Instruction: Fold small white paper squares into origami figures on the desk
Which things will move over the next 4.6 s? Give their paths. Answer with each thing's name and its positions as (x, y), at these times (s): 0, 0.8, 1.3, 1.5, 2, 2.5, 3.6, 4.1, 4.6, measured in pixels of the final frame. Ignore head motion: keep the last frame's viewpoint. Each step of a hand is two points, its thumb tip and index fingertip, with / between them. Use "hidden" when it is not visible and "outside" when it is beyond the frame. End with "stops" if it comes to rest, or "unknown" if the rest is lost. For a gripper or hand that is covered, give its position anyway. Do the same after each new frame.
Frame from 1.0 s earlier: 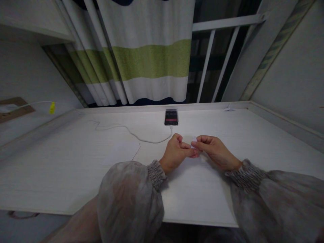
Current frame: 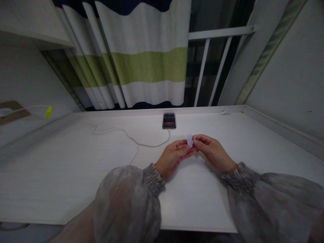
left hand: (192, 147)/(191, 142) (191, 146)/(187, 144) (191, 145)/(190, 142) (191, 145)/(188, 143) (192, 146)/(191, 144) (192, 146)/(191, 143) (191, 144)/(191, 144) (191, 143)/(192, 145) (193, 146)/(183, 139)

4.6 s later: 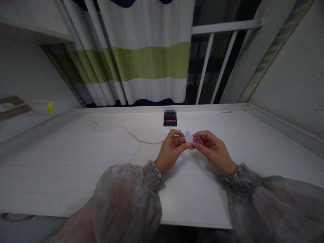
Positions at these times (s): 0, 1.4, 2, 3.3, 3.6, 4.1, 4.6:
left hand: (194, 144)/(183, 137) (190, 144)/(189, 143) (192, 145)/(178, 139) (191, 143)/(176, 137) (191, 143)/(179, 137) stops
right hand: (193, 144)/(194, 138) (194, 146)/(194, 148) (191, 146)/(193, 144) stops

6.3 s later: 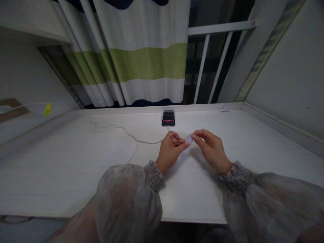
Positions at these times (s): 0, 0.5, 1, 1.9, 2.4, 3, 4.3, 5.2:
left hand: (191, 144)/(179, 139) (191, 143)/(175, 137) (186, 141)/(179, 139) (188, 141)/(189, 138) (188, 143)/(181, 136) (189, 144)/(183, 141) (190, 147)/(186, 143) (192, 149)/(185, 143)
right hand: (192, 136)/(192, 137) (189, 141)/(190, 145) (186, 142)/(187, 143) (189, 142)/(191, 138) (189, 141)/(190, 136) (187, 144)/(188, 142) (190, 146)/(189, 144) (191, 146)/(192, 144)

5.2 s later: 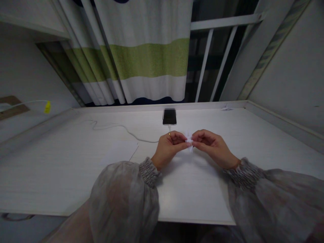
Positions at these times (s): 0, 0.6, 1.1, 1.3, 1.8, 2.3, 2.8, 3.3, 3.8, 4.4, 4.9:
small folded white origami paper: (189, 140) (189, 139) (189, 139) (190, 139) (189, 139) (188, 142) (188, 140) (190, 143) (191, 147) (190, 148) (188, 151)
left hand: (193, 146)/(186, 140) (193, 146)/(185, 141) (191, 142)/(187, 139) (191, 141)/(185, 139) (191, 141)/(181, 135) (190, 140)/(174, 135) (188, 138)/(183, 134) (192, 142)/(192, 142) (194, 145)/(196, 146) (193, 144)/(193, 146) (195, 146)/(191, 150)
right hand: (192, 144)/(193, 141) (190, 142)/(191, 143) (189, 140)/(192, 144) (190, 140)/(192, 145) (188, 142)/(191, 145) (188, 143)/(190, 147) (190, 141)/(192, 143) (198, 135)/(195, 137) (195, 138)/(193, 141) (195, 141)/(193, 138) (192, 142)/(193, 146)

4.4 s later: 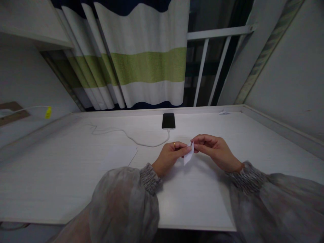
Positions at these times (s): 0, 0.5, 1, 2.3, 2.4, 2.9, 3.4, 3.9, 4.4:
small folded white origami paper: (189, 153) (187, 156) (175, 147) (170, 150) (170, 148) (171, 145) (170, 143) (174, 150) (178, 151)
left hand: (192, 149)/(192, 151) (194, 151)/(190, 155) (178, 142)/(175, 144) (173, 144)/(170, 147) (173, 143)/(171, 146) (174, 140)/(174, 143) (173, 142)/(172, 143) (178, 146)/(177, 147) (182, 149)/(182, 152)
right hand: (194, 146)/(192, 143) (190, 147)/(192, 151) (161, 117)/(172, 120) (167, 123)/(167, 124) (167, 124)/(167, 124) unknown

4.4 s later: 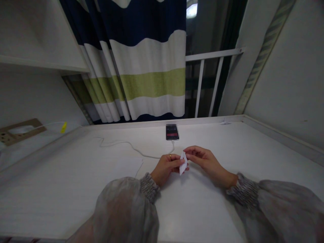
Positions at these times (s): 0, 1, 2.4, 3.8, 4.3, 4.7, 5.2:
small folded white origami paper: (183, 163) (185, 170) (181, 159) (181, 162) stops
left hand: (187, 161)/(186, 163) (190, 165)/(188, 166) (185, 158)/(184, 156) stops
right hand: (186, 155)/(184, 153) (191, 162)/(187, 165) (184, 158)/(182, 155) (190, 158)/(185, 159) (187, 157)/(185, 159) stops

